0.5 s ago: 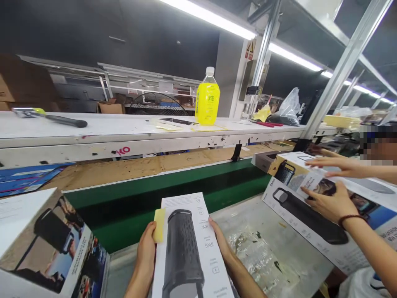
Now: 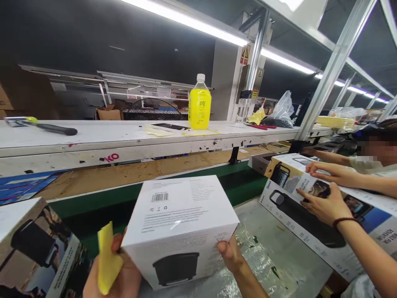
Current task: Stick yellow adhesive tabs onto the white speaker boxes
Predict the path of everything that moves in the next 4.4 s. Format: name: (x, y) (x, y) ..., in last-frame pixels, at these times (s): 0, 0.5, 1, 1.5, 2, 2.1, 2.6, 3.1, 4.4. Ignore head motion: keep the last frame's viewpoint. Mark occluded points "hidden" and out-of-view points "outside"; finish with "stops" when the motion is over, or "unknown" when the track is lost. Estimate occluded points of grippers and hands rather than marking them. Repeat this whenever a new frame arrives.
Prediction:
white speaker box: (187, 246) (196, 229) (177, 262) stops
yellow adhesive tab sheet: (146, 222) (134, 200) (176, 168) (168, 168) (166, 170) (162, 174) (170, 169) (141, 160) (147, 242)

